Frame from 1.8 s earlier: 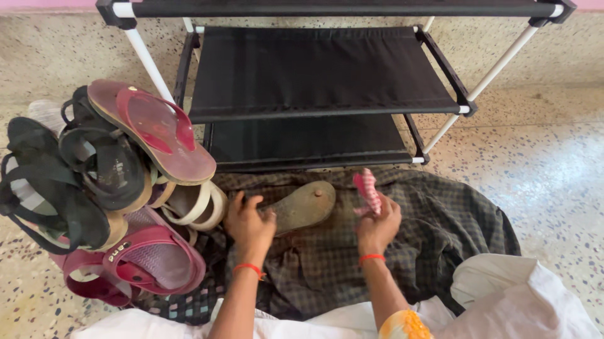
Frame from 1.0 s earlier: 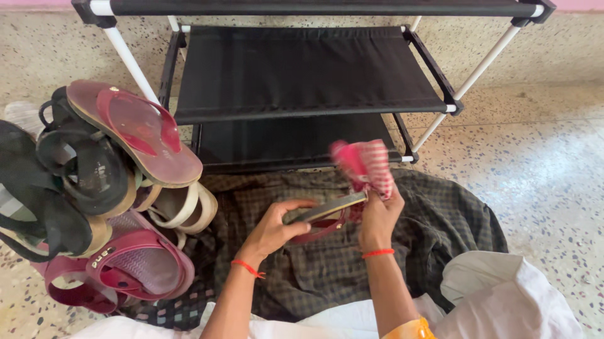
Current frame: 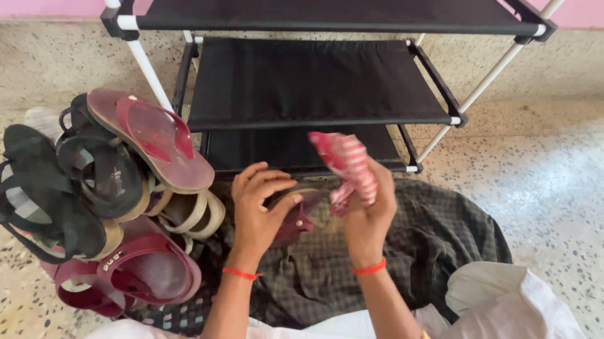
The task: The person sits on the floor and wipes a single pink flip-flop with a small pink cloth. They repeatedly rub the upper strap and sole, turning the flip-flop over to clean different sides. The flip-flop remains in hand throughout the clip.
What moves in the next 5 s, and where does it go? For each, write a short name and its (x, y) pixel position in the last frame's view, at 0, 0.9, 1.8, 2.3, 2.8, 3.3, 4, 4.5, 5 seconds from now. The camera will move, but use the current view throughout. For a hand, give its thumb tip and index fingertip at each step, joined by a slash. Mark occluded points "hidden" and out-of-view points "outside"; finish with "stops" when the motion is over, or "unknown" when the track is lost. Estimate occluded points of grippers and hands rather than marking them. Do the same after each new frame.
maroon-pink flip-flop: (293, 213) (291, 211) (282, 220) (282, 212) (279, 208) (280, 210) (279, 210) (280, 215) (277, 230)
pink checkered cloth: (346, 168) (311, 207) (328, 179) (324, 173) (310, 206) (292, 200) (305, 236) (296, 185) (276, 180)
left hand: (297, 198)/(291, 185) (283, 191)/(283, 179) (278, 196)/(275, 185) (279, 181)/(266, 165) (273, 182)/(260, 185) (262, 187)/(269, 160) (275, 181)/(261, 184) (271, 179)/(274, 162) (276, 186)/(277, 169)
right hand: (356, 187)/(357, 167) (311, 214)/(302, 220) (335, 211)/(333, 178) (335, 201)/(331, 168) (317, 231)/(314, 205) (300, 222)/(296, 186) (312, 245)/(304, 219) (299, 231)/(298, 193) (292, 224)/(289, 181)

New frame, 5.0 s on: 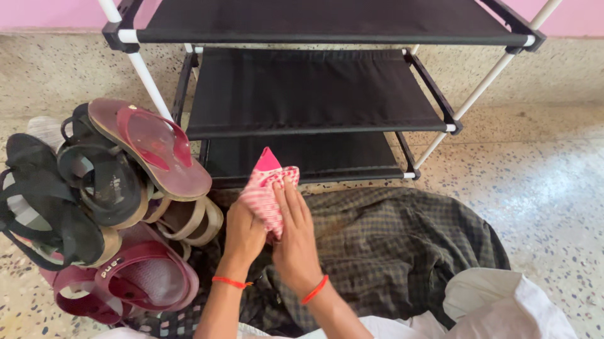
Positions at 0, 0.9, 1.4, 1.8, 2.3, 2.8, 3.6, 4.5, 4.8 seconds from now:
maroon-pink flip-flop: (270, 237) (284, 221) (288, 219) (296, 230) (290, 224) (288, 221) (301, 232) (266, 210) (277, 210)
pink checkered cloth: (269, 188) (309, 237) (292, 212) (316, 193) (317, 233) (313, 202) (318, 178) (315, 229) (328, 187)
left hand: (269, 194)/(270, 178) (270, 195)/(274, 183) (274, 196)/(283, 184) (300, 208)/(291, 188) (283, 204)/(283, 192) (282, 205)/(281, 193) (305, 222)/(302, 202) (266, 200)/(255, 206) (279, 198)/(262, 197)
right hand: (285, 232)/(281, 190) (312, 240)/(316, 237) (292, 240)/(292, 218) (332, 207)/(328, 182) (316, 237)/(321, 237) (315, 224)/(309, 209) (331, 202)/(321, 176) (337, 236)/(321, 222) (342, 214)/(334, 187)

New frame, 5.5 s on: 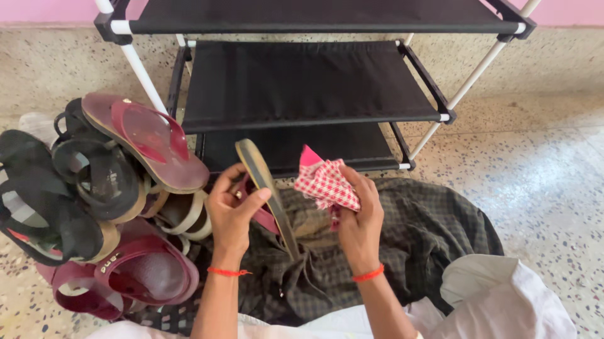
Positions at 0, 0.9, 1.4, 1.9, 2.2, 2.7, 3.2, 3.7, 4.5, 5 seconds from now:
maroon-pink flip-flop: (267, 199) (280, 216) (276, 231) (277, 225) (279, 229) (279, 229) (275, 216) (276, 223) (278, 228) (307, 238)
pink checkered cloth: (326, 183) (328, 186) (276, 202) (269, 268) (286, 229) (285, 226) (291, 216) (272, 240) (339, 196) (305, 190)
left hand: (265, 192)/(250, 167) (277, 200)/(276, 186) (250, 196)/(267, 203) (243, 193)/(260, 195) (283, 219)/(285, 210) (264, 218)/(264, 201) (261, 207)/(264, 206) (261, 203)/(271, 215) (273, 214)/(261, 203) (306, 232)/(312, 218)
right hand: (349, 206)/(342, 174) (342, 202)/(344, 171) (281, 230)/(274, 199) (268, 270)/(267, 265) (299, 212)/(297, 203) (309, 212)/(309, 201) (265, 241)/(269, 215) (276, 248)/(272, 235) (337, 200)/(351, 180) (321, 202)/(314, 197)

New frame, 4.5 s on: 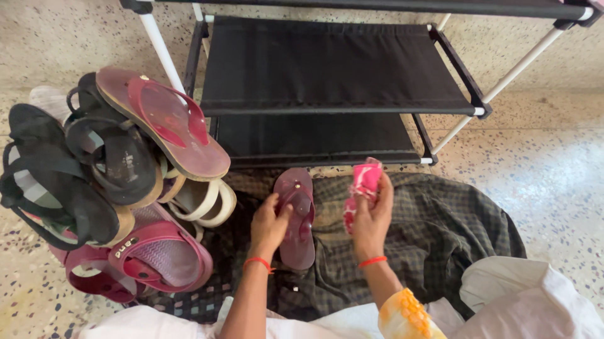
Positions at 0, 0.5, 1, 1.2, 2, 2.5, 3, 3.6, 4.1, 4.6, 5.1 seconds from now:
maroon-pink flip-flop: (296, 219) (328, 231) (330, 223) (331, 229) (328, 220) (321, 243) (327, 229) (336, 220) stops
pink checkered cloth: (363, 188) (327, 181) (332, 176) (317, 201) (369, 172) (310, 195) (365, 183) (378, 165) (384, 184) (342, 186) (337, 189)
left hand: (290, 204)/(278, 192) (326, 225)/(333, 210) (336, 247)/(333, 213) (337, 248)/(335, 220) (345, 250)/(312, 205) (314, 223)/(312, 212) (322, 221)/(314, 213) (322, 227)/(331, 205) (321, 234)/(310, 201) (320, 230)/(306, 201) (323, 230)/(315, 212)
right hand: (361, 193)/(378, 173) (344, 194)/(337, 189) (350, 193)/(341, 182) (335, 201)/(322, 196) (373, 181)/(369, 172) (328, 203)/(321, 192) (371, 201)/(367, 191) (385, 186)/(383, 168) (387, 190)/(386, 178) (362, 200)/(351, 182) (360, 197)/(349, 184)

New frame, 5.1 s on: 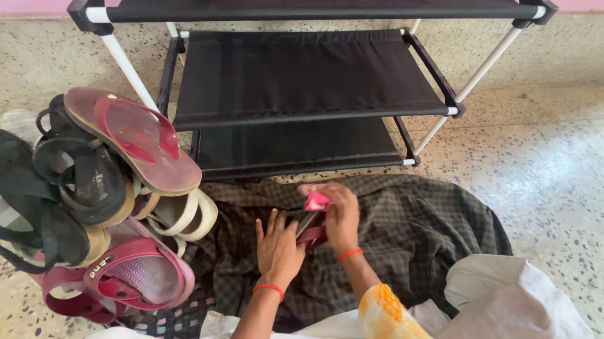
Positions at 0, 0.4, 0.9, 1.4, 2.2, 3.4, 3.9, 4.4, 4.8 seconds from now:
maroon-pink flip-flop: (311, 231) (336, 204) (307, 236) (307, 227) (320, 229) (312, 224) (319, 216) (305, 211) (302, 229)
pink checkered cloth: (315, 199) (360, 152) (304, 186) (314, 176) (337, 183) (334, 185) (345, 188) (391, 163) (334, 193)
left hand: (303, 240)/(295, 223) (323, 234)/(312, 201) (296, 215)/(302, 199) (298, 204)/(295, 193) (312, 211)/(303, 197) (300, 204)/(294, 191) (328, 232)/(297, 184) (298, 210)/(274, 176) (291, 212)/(278, 189)
right hand: (338, 206)/(326, 193) (375, 173)/(366, 159) (317, 204)/(298, 186) (331, 195)/(320, 175) (351, 188)/(337, 179) (342, 201)/(334, 182) (348, 199)/(343, 188) (419, 161)/(412, 161) (353, 195)/(345, 186)

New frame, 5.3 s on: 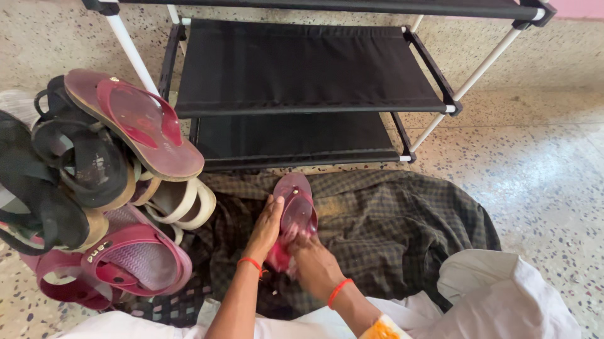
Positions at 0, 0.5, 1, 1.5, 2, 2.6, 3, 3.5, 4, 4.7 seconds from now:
pink checkered cloth: (283, 251) (295, 215) (334, 198) (278, 189) (279, 196) (274, 197) (272, 187) (295, 158) (298, 180) (337, 216)
left hand: (279, 200)/(278, 197) (279, 202)/(275, 192) (319, 223)/(289, 189) (324, 235)/(315, 208) (325, 228)/(282, 191) (325, 231)/(286, 195) (325, 233)/(282, 197) (325, 234)/(286, 199) (324, 232)/(286, 196) (318, 225)/(300, 189)
right hand: (296, 265)/(286, 245) (308, 234)/(298, 207) (344, 199)/(339, 187) (290, 191)/(280, 190) (297, 204)/(289, 201) (292, 198)/(283, 195) (292, 193)/(282, 189) (309, 161)/(307, 151) (311, 187)/(303, 177) (338, 211)/(331, 205)

